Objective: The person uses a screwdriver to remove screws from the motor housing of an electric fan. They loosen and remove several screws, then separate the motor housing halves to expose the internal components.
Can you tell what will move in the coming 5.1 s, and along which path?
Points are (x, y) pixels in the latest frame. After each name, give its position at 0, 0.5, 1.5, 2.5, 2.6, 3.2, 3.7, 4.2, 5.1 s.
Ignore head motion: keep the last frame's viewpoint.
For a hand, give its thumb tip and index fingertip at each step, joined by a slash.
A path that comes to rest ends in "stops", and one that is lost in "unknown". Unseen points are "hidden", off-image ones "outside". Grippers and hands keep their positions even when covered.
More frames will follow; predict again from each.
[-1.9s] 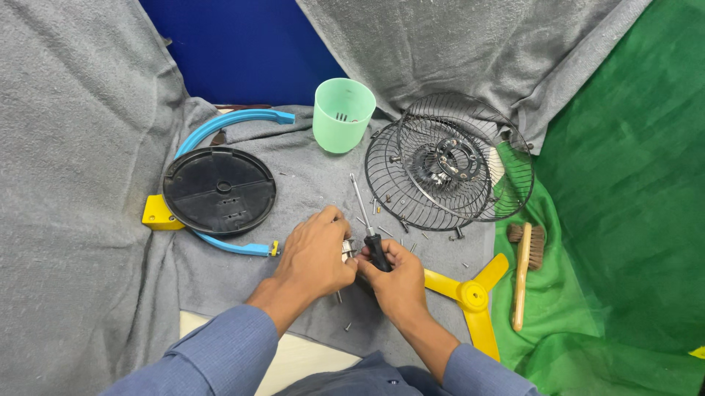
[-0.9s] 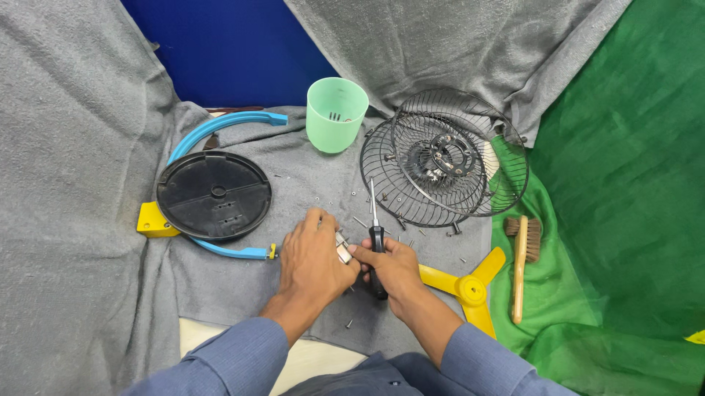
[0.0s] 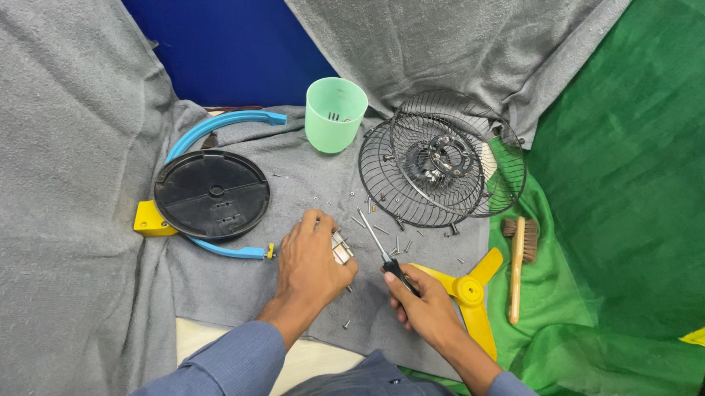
black-handled screwdriver: (390, 264) (397, 299) (398, 299) (396, 298) (396, 298) (397, 291) stops
right hand: (388, 279)/(382, 278) (399, 315)/(394, 311) (399, 314)/(394, 309) (420, 326)/(419, 316) (417, 329)/(417, 316) (421, 322)/(424, 310) (433, 308)/(424, 306) (433, 303)/(423, 315) (432, 314)/(423, 320)

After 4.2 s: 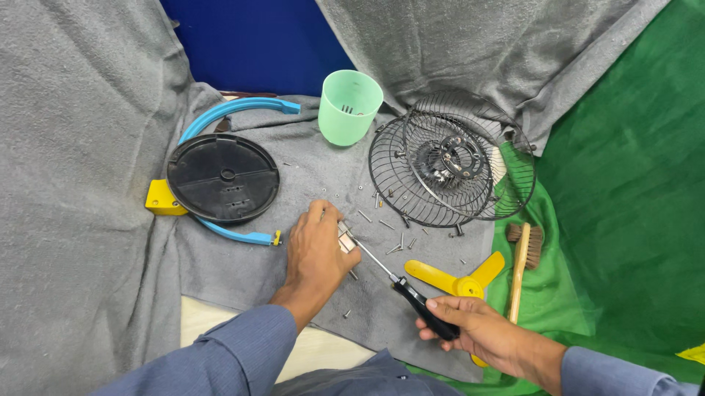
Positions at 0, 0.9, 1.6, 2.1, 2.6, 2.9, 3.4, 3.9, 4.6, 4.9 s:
black-handled screwdriver: (400, 284) (398, 284) (403, 277) (401, 281) (397, 284) (400, 282) (407, 238) (408, 230) (403, 239) (400, 246)
metal fan motor: (340, 240) (339, 237) (339, 237) (341, 237) (343, 236) (344, 235) (341, 226) stops
left hand: (356, 250)/(340, 218) (355, 250)/(339, 217) (357, 250)/(339, 217) (357, 249)/(340, 217) (359, 251)/(342, 216) (360, 250)/(344, 215) (359, 234)/(330, 208) (358, 228)/(328, 207) stops
right hand: (434, 301)/(422, 312) (432, 312)/(422, 317) (441, 297)/(433, 307) (435, 313)/(432, 314) (442, 306)/(416, 330) (426, 316)/(427, 310) (446, 245)/(445, 250) (447, 234)/(441, 242) (439, 244)/(434, 257) (436, 249)/(432, 262)

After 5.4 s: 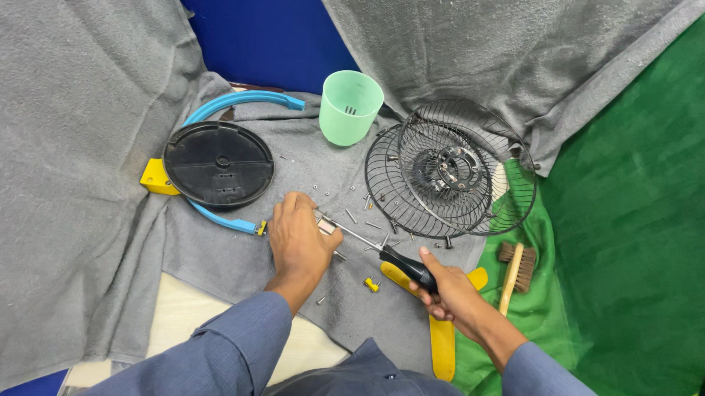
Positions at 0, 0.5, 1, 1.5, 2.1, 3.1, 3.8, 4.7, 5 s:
black-handled screwdriver: (387, 253) (389, 243) (387, 246) (389, 247) (394, 239) (383, 256) (389, 249) (384, 258) (385, 254)
right hand: (425, 252)/(416, 286) (423, 259)/(420, 260) (427, 242)/(419, 269) (426, 279)/(431, 259) (439, 267)/(437, 246) (424, 273)/(413, 283) (434, 254)/(424, 282) (421, 273)/(417, 284) (420, 273)/(418, 278)

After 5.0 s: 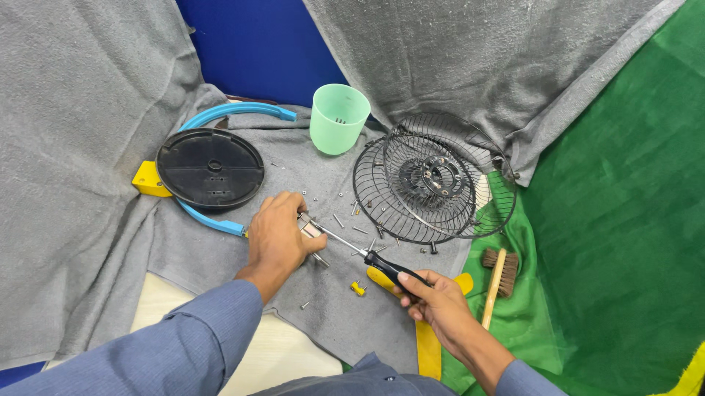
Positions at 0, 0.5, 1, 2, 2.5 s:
right hand: (403, 275)/(402, 282) (397, 285)/(403, 279) (408, 267)/(396, 291) (394, 291)/(402, 287) (403, 282)/(396, 299)

